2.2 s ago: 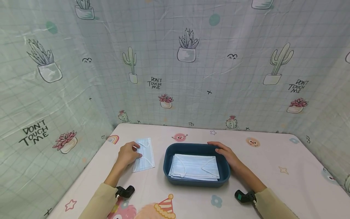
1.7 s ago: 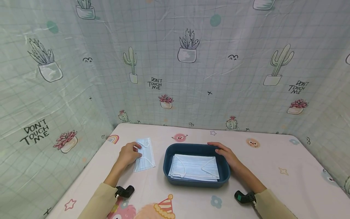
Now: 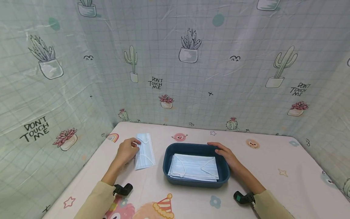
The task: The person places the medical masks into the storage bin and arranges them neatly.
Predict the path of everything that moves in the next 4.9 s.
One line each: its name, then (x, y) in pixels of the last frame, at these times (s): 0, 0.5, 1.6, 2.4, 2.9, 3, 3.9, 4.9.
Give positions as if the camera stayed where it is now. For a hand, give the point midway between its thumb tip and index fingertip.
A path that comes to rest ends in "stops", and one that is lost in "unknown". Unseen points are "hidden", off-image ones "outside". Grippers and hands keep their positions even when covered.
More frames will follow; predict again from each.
left hand: (137, 147) (140, 147) (140, 150) (144, 153) stops

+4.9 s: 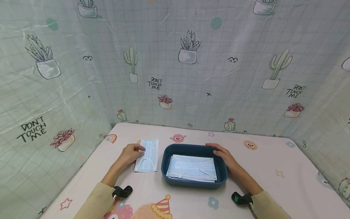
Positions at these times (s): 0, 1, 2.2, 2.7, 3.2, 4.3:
light blue medical mask: (147, 156) (147, 155) (150, 142) (154, 148) (157, 155) (156, 153)
left hand: (142, 153) (141, 151) (142, 138) (149, 143) (154, 147) (154, 146)

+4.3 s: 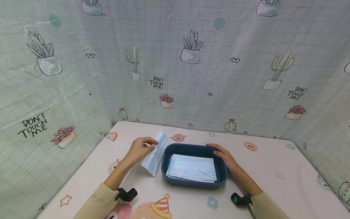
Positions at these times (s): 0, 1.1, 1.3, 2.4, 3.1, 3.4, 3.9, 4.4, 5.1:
light blue medical mask: (156, 153) (159, 162) (159, 162) (160, 162) (158, 157) (158, 149) (171, 143) (195, 147) (193, 159)
left hand: (154, 145) (161, 153) (162, 153) (162, 156) (159, 149) (157, 143) (169, 137) (195, 142) (193, 151)

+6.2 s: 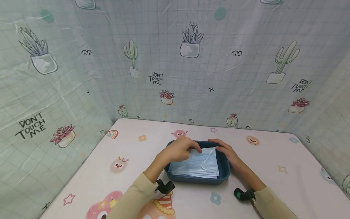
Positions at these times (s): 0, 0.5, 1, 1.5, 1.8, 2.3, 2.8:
left hand: (193, 152) (194, 152) (194, 154) (193, 150) (185, 141) (177, 132) (176, 130)

